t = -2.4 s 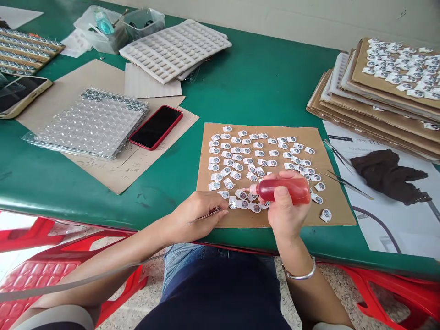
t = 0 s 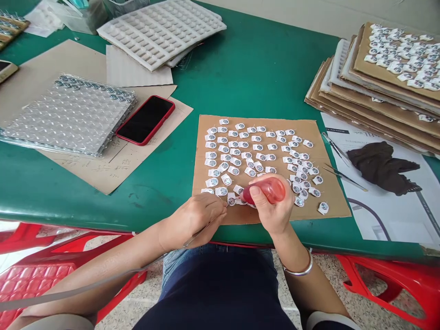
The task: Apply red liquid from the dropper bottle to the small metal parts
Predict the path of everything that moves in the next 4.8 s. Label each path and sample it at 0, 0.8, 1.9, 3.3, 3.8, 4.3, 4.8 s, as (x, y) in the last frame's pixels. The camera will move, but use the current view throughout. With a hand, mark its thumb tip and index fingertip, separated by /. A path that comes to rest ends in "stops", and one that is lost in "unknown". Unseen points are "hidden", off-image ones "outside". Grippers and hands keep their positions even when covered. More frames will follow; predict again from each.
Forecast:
red dropper bottle: (263, 192) (262, 196) (266, 217) (259, 217) (259, 218) (257, 218) (255, 219)
metal tweezers: (206, 227) (206, 226) (217, 184) (215, 181) stops
left hand: (225, 217)/(225, 222) (225, 216)/(221, 225) (226, 200)/(226, 203) stops
right hand: (250, 187)/(257, 183) (249, 193)/(255, 189) (255, 217)/(265, 204) (247, 219)/(258, 204) (246, 220)/(258, 205) (244, 222)/(256, 205) (239, 226)/(254, 207)

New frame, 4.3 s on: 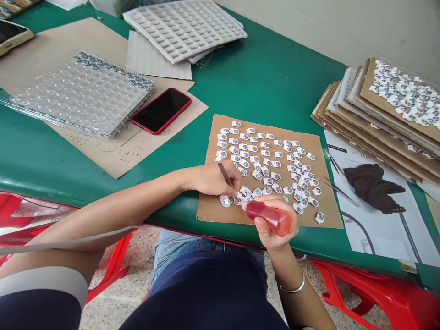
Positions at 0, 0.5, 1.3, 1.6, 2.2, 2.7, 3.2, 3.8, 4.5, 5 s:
red dropper bottle: (267, 216) (266, 218) (336, 189) (319, 183) (295, 180) (278, 179) (277, 178) (278, 177) (280, 178) (282, 179)
metal tweezers: (227, 177) (226, 177) (230, 186) (231, 188) (231, 193) (228, 211) (228, 210) (228, 208) (228, 203) (228, 200)
left hand: (238, 197)/(235, 198) (238, 197)/(236, 198) (244, 191)/(244, 193) (243, 192)/(243, 196) (244, 193)/(243, 200) (240, 202)/(234, 209) (240, 200)/(235, 208) (244, 200)/(238, 208) (243, 197)/(238, 205) (244, 197)/(244, 203)
right hand: (254, 219)/(268, 205) (250, 222)/(266, 206) (339, 186)/(340, 174) (316, 180)/(318, 171) (287, 177)/(292, 170) (267, 177)/(274, 172) (265, 176)/(273, 170) (267, 175)/(274, 169) (269, 174)/(277, 170) (269, 176)/(277, 171)

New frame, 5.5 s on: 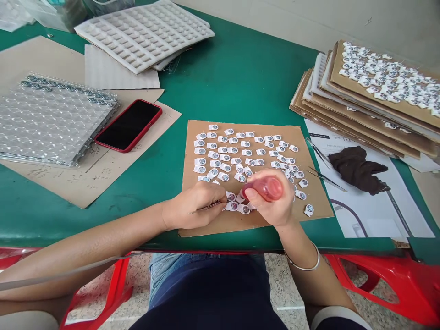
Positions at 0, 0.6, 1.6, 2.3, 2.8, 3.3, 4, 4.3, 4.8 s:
red dropper bottle: (262, 189) (266, 218) (264, 214) (264, 215) (263, 216) (263, 215) (261, 216) stops
metal tweezers: (208, 208) (209, 201) (211, 202) (210, 200) (210, 199) (210, 197) (210, 191) stops
left hand: (223, 203)/(224, 211) (221, 202)/(222, 209) (220, 203)/(222, 209) (221, 201)/(225, 207) (220, 201)/(224, 207) (220, 201)/(224, 205) (223, 198)/(225, 201) stops
right hand: (248, 192)/(259, 179) (251, 214)/(264, 204) (250, 210)/(261, 201) (250, 212)/(261, 203) (249, 212)/(260, 203) (250, 212)/(260, 204) (246, 213)/(257, 203) stops

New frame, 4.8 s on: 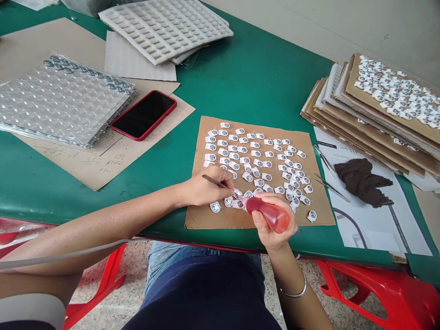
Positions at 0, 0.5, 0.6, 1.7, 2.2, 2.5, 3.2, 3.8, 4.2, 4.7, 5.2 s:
red dropper bottle: (267, 214) (285, 219) (298, 219) (296, 182) (268, 189) (264, 190) (264, 189) (264, 188) (265, 187) stops
metal tweezers: (219, 183) (218, 184) (217, 184) (221, 231) (234, 267) (235, 268) (235, 267) (234, 267) (233, 266) (230, 265) (232, 236)
left hand: (232, 194)/(233, 196) (233, 194)/(232, 196) (233, 194)/(232, 196) (237, 217)/(240, 220) (239, 232)/(241, 235) (240, 233)/(239, 237) (240, 231)/(239, 237) (240, 231)/(239, 237) (240, 231)/(240, 236) (239, 231)/(240, 233) unknown
right hand: (252, 211)/(266, 201) (275, 216)/(286, 205) (296, 215)/(301, 204) (295, 177)/(290, 170) (254, 191)/(259, 184) (249, 191)/(255, 185) (250, 190)/(256, 183) (250, 189)/(256, 182) (251, 187)/(258, 180) stops

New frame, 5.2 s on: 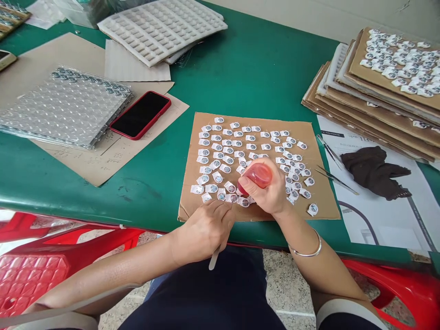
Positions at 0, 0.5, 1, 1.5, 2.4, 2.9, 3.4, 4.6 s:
red dropper bottle: (254, 179) (254, 180) (281, 206) (269, 217) (265, 219) stops
metal tweezers: (220, 229) (221, 203) (217, 194) stops
right hand: (239, 180)/(248, 173) (235, 193)/(245, 180) (266, 205)/(274, 194) (255, 213)/(268, 203) (249, 216)/(263, 206) (248, 217)/(262, 208) (248, 221)/(262, 210) (251, 220)/(261, 209)

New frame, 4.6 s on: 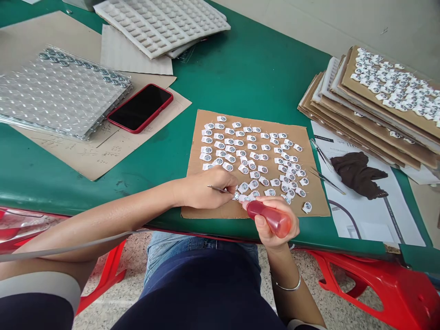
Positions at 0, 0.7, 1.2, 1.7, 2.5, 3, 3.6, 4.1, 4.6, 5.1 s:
red dropper bottle: (268, 217) (266, 217) (271, 218) (332, 176) (318, 183) (285, 184) (271, 184) (272, 184) (273, 183) (276, 183)
metal tweezers: (222, 190) (222, 189) (222, 190) (223, 199) (228, 206) (225, 234) (226, 246) (225, 244) (224, 244) (223, 240)
left hand: (227, 194)/(230, 202) (226, 195)/(230, 204) (226, 194)/(229, 203) (242, 200)/(245, 203) (244, 204)/(243, 210) (243, 216)/(236, 220) stops
right hand: (256, 215)/(266, 205) (252, 216)/(264, 205) (261, 217)/(271, 205) (338, 172)/(327, 164) (322, 178)/(318, 169) (275, 181)/(280, 173) (258, 184)/(266, 176) (260, 182)/(267, 175) (261, 181)/(268, 174) (262, 180)/(271, 175)

